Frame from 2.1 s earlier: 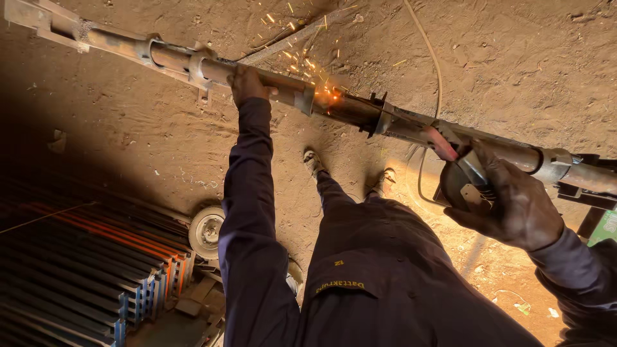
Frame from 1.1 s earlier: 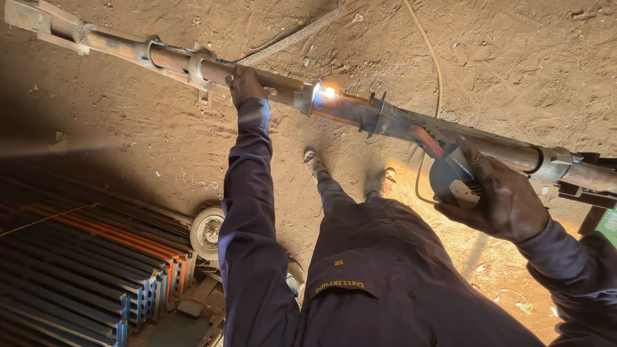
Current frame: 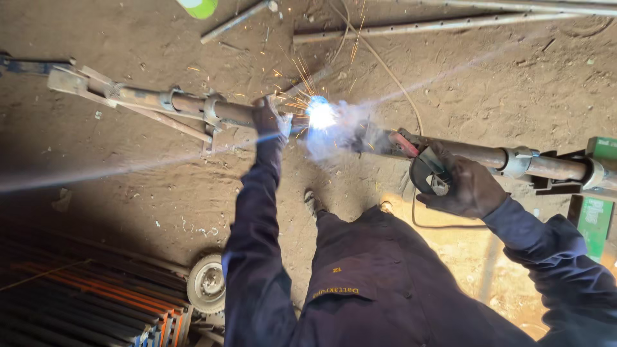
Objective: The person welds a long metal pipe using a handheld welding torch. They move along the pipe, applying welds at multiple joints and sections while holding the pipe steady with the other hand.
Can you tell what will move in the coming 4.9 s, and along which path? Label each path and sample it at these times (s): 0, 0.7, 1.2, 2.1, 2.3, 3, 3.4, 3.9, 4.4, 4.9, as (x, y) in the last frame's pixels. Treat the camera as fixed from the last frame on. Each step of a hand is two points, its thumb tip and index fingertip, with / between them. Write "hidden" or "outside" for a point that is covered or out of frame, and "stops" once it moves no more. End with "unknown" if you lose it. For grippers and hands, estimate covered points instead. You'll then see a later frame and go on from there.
welding electrode holder with rod: (427, 164) (431, 169) (424, 163) (422, 161) (424, 164) (425, 162) (424, 162) (438, 164) (445, 178) (417, 189)
left hand: (293, 109)/(278, 95) (342, 138)/(368, 140) (338, 140)/(365, 142) (342, 135)/(367, 139) (343, 137)/(366, 136) (343, 136)/(365, 136) (342, 138)/(365, 139) (315, 137)/(334, 135) (282, 146)/(290, 144) (309, 145)/(303, 111)
right hand: (426, 201)/(435, 140) (423, 202)/(428, 145) (422, 200)/(426, 145) (417, 199)/(427, 136) (419, 201)/(429, 141) (419, 200)/(430, 142) (419, 198)/(431, 140) (430, 201)/(450, 146) (430, 210)/(462, 165) (410, 207)/(429, 182)

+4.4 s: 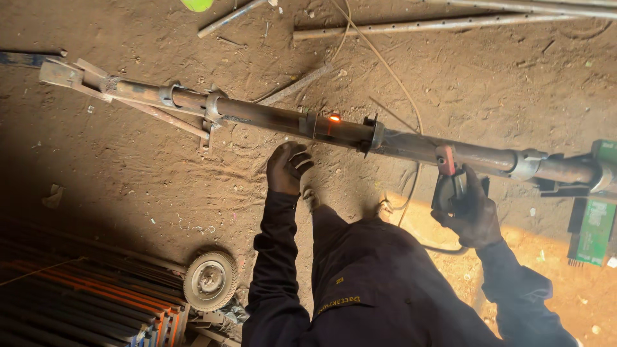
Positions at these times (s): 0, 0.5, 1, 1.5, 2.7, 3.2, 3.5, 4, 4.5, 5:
welding electrode holder with rod: (452, 183) (424, 194) (400, 232) (364, 205) (266, 228) (256, 216) (253, 212) (249, 209) stops
long metal pipe with collars: (351, 133) (347, 131) (352, 129) (284, 121) stops
left hand: (284, 147)/(293, 145) (311, 145)/(307, 110) (336, 144)/(338, 105) (271, 130)/(269, 105) (234, 121)/(246, 99) (235, 117)/(245, 97) stops
right hand: (436, 215)/(470, 170) (417, 212)/(436, 187) (376, 241)/(375, 241) (350, 224)/(353, 222) (252, 247)/(261, 247) (239, 233)/(249, 233) (237, 230)/(249, 229) (232, 226)/(245, 226) (234, 227)/(250, 219) (235, 226)/(252, 219)

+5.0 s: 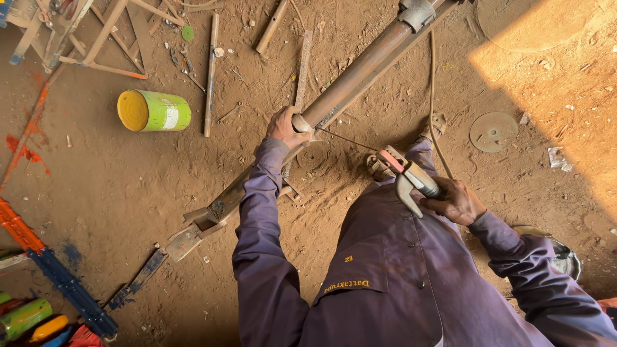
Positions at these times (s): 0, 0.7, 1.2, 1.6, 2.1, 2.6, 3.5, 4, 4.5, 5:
welding electrode holder with rod: (411, 176) (415, 175) (412, 166) (417, 161) (422, 179) (416, 179) (410, 178) stops
right hand: (423, 204)/(424, 186) (424, 202)/(420, 186) (427, 191)/(439, 184) (425, 186)/(438, 183) (435, 206)/(439, 190) (429, 206)/(434, 191) (418, 202)/(425, 189) (421, 206)/(419, 189) stops

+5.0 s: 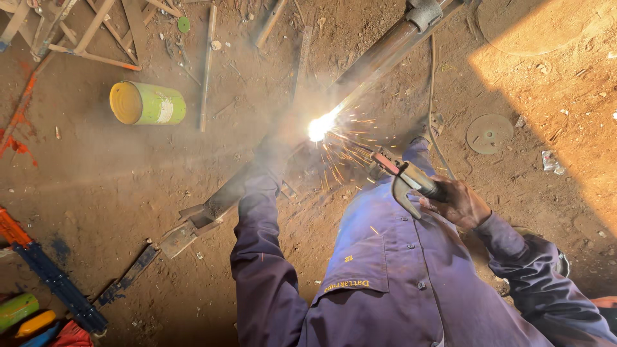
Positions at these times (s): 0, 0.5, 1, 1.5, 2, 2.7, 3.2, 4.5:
welding electrode holder with rod: (407, 177) (427, 173) (435, 173) (454, 178) (411, 159) (394, 163) (393, 162) (388, 166)
left hand: (317, 133)/(302, 109) (310, 138)/(300, 113) (306, 137)/(298, 111) (281, 136)/(267, 121) (261, 177)/(243, 160) (269, 172)/(242, 162) (267, 173)/(242, 161) (264, 171)/(244, 165)
right hand: (422, 205)/(421, 189) (437, 202)/(442, 193) (439, 199)/(447, 195) (446, 219)/(458, 192) (418, 210)/(432, 146) (408, 209)/(413, 149) (408, 211)/(414, 149) (401, 213)/(405, 152)

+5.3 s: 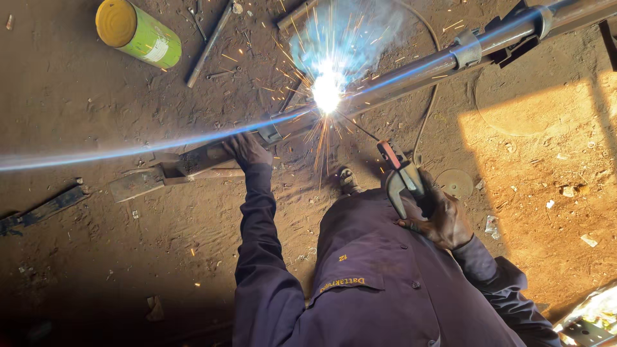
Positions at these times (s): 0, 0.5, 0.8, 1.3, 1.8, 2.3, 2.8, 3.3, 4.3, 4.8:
welding electrode holder with rod: (403, 176) (402, 177) (405, 176) (421, 174) (438, 161) (407, 123) (381, 125) (369, 133) stops
long metal pipe with collars: (400, 80) (400, 80) (400, 80) (400, 80) (392, 112) (359, 144) (349, 159) (345, 168) stops
left hand: (258, 142)/(243, 127) (272, 148)/(242, 130) (267, 149)/(242, 130) (266, 156)/(244, 135) (278, 173)/(252, 147) (261, 190)/(235, 176) (242, 207)/(227, 204) (236, 210)/(229, 209) (247, 211)/(234, 208) (249, 212)/(234, 209)
right hand: (401, 224)/(426, 168) (400, 225)/(425, 169) (402, 224)/(423, 169) (410, 224)/(440, 170) (431, 213)/(458, 152) (429, 160)/(410, 108) (406, 146)/(385, 115) (396, 147)/(372, 125) stops

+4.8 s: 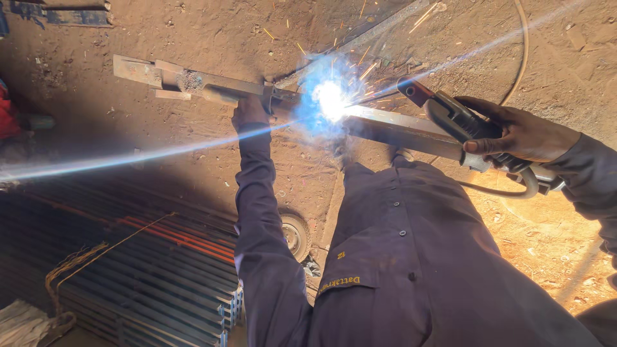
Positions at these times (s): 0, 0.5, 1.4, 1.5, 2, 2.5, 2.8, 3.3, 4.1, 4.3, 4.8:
welding electrode holder with rod: (451, 115) (457, 111) (468, 210) (471, 222) (484, 247) (524, 294) (525, 325) (497, 319) (471, 225) (432, 199) (407, 187)
long metal pipe with collars: (395, 132) (402, 127) (442, 106) (453, 110) (530, 101) stops
left hand: (269, 116)/(256, 105) (275, 98)/(263, 95) (303, 100)/(308, 59) (300, 89)/(301, 62) (295, 68)/(295, 24) (512, 175)/(523, 166) (590, 173)/(612, 164) outside (327, 130)/(326, 127) (294, 115)/(294, 109) (314, 78)/(294, 50)
right hand: (464, 153)/(454, 106) (471, 151)/(457, 104) (429, 235)/(484, 210) (430, 244)/(487, 230) (432, 258)/(503, 261) (505, 295)/(513, 289) (508, 322)/(511, 315) (481, 318)/(482, 313) (450, 239)/(454, 229) (418, 217)/(421, 210) (398, 207)/(403, 198)

